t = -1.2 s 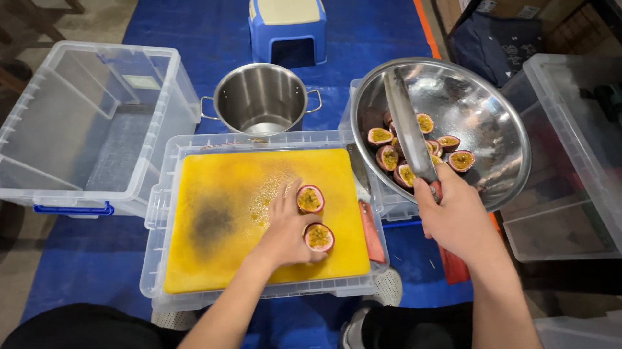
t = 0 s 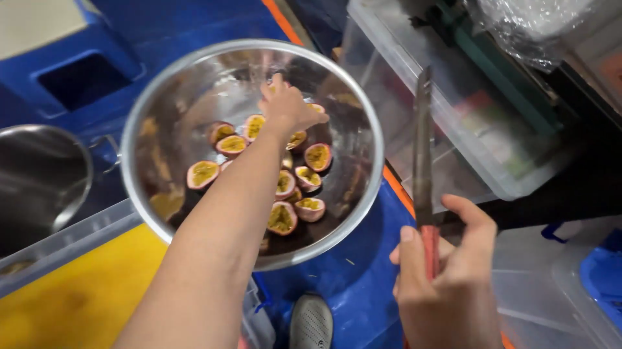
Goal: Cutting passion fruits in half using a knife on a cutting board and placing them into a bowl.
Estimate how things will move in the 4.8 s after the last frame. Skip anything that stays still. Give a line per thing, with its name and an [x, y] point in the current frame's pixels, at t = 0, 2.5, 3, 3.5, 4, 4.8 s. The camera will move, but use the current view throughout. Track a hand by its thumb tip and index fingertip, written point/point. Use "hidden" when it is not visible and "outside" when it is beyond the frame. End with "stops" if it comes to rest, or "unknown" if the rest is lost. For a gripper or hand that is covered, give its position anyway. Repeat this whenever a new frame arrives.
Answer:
knife with red handle: [426, 208] [135, 240] outside outside outside outside
left hand: [326, 113]/[297, 104] outside outside outside outside/[97, 348] outside/[92, 345]
right hand: [409, 234]/[444, 203] [195, 310]/[196, 280] outside outside outside outside

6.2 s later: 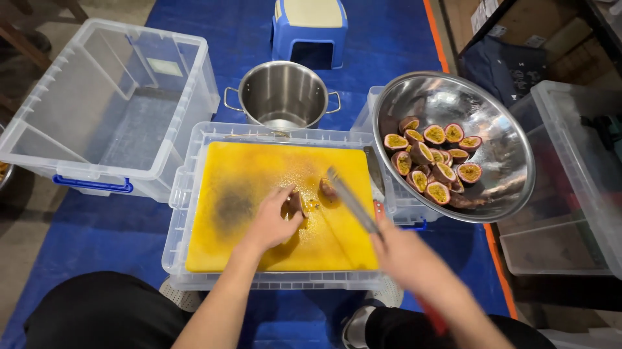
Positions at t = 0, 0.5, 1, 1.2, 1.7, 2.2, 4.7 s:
knife with red handle: [367, 221] [420, 169] [484, 157] [551, 162] [610, 168] [584, 181] [307, 147]
purple passion fruit: [294, 204] [295, 217] [341, 219] [342, 215] [425, 125] [452, 106] hidden
passion fruit half: [328, 189] [328, 189] [338, 188] [343, 183] [407, 112] hidden hidden
left hand: [302, 212]/[296, 186] [303, 237]/[291, 201] [345, 240]/[340, 214] [347, 231]/[340, 209] [437, 136]/[422, 125] [465, 108]/[433, 95] outside
right hand: [372, 237]/[376, 246] [418, 183]/[423, 195] [478, 170]/[474, 183] [535, 168]/[538, 182] [590, 174]/[585, 186] [563, 199]/[558, 215] [322, 166]/[328, 160]

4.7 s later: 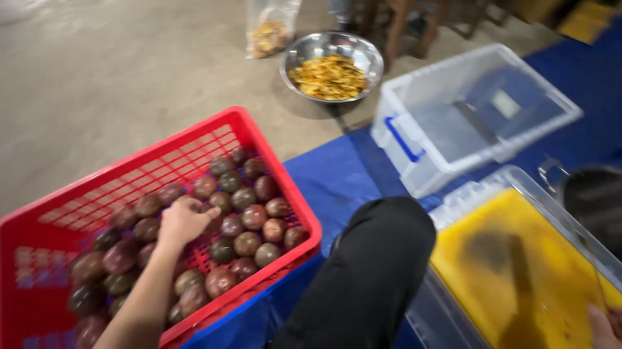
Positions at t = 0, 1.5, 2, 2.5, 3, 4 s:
knife with red handle: [595, 276] outside outside outside outside outside
dark purple passion fruit: [197, 208] outside outside outside outside outside
left hand: [220, 210]/[206, 208] outside/[606, 348] outside/[604, 345] outside/[598, 341] outside/[594, 337] outside/[594, 336]
right hand: [592, 306]/[606, 310] outside outside outside outside outside

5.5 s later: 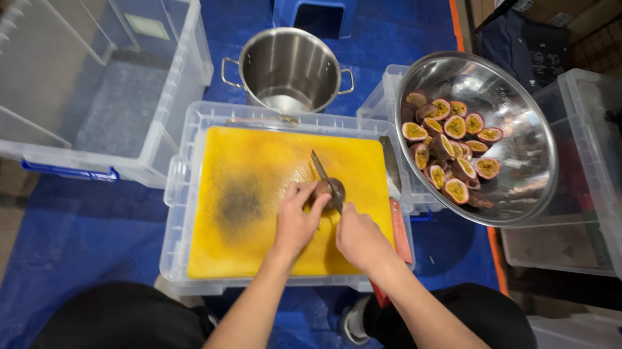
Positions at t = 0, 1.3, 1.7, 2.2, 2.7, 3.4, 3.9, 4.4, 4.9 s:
knife with red handle: [329, 186] [434, 188] [378, 218] [362, 232] [442, 201] [608, 188] outside [607, 154] [376, 216]
dark purple passion fruit: [328, 193] [305, 216] [309, 210] [313, 205] [320, 204] [367, 212] [446, 117] [416, 117] [416, 117]
passion fruit half: hidden [357, 200] [357, 200] [357, 200] [357, 200] [364, 183] [386, 149] [404, 120] [404, 120]
left hand: [330, 198]/[318, 183] [318, 245]/[306, 207] [333, 235]/[313, 198] [336, 226]/[318, 195] [344, 226]/[334, 199] [394, 224]/[379, 208] [488, 116]/[460, 114] [466, 108]/[447, 76] [309, 230]/[295, 199]
right hand: [346, 223]/[346, 226] [437, 214]/[441, 226] [400, 247]/[399, 245] [386, 265]/[389, 265] [443, 228]/[452, 240] [593, 193]/[590, 210] [609, 172]/[611, 193] [593, 164]/[576, 175] [388, 236]/[390, 224]

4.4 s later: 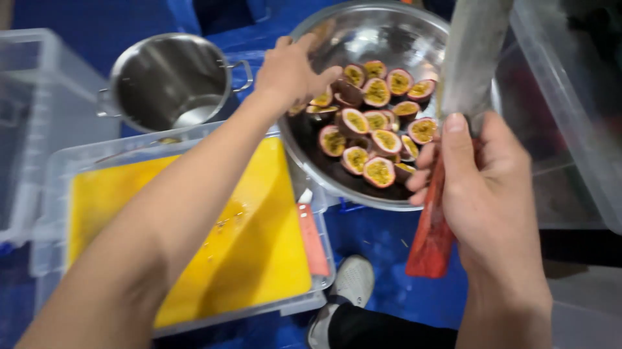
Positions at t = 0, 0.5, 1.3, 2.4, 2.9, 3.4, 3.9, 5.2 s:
knife with red handle: [462, 102] [266, 230] [231, 267] [220, 272] [208, 287] [199, 248] [177, 103] hidden
left hand: [338, 73]/[312, 38] [197, 263]/[180, 229] [207, 236]/[213, 224] [193, 245]/[196, 224] [186, 242]/[196, 236] [54, 240]/[70, 223] outside outside
right hand: [447, 121]/[434, 140] [280, 251]/[287, 235] [238, 295]/[249, 275] [226, 301]/[240, 278] [210, 307]/[224, 282] [196, 263]/[213, 248] [201, 130]/[195, 121] unknown

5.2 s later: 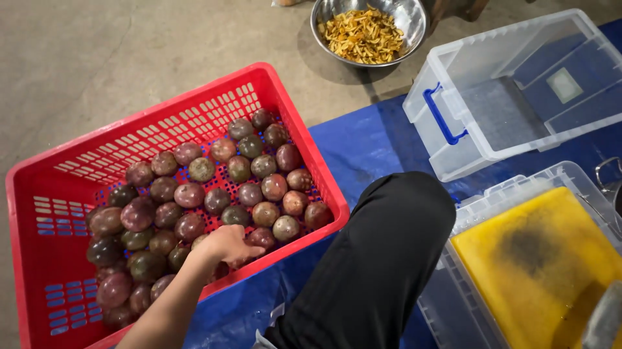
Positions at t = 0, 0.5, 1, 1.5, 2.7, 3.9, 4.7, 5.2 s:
reddish passion fruit: [236, 254] [438, 170] outside outside outside outside outside outside
left hand: [267, 255]/[243, 249] [451, 204]/[443, 157] outside outside outside outside/[617, 324] outside/[615, 316] outside/[618, 325]

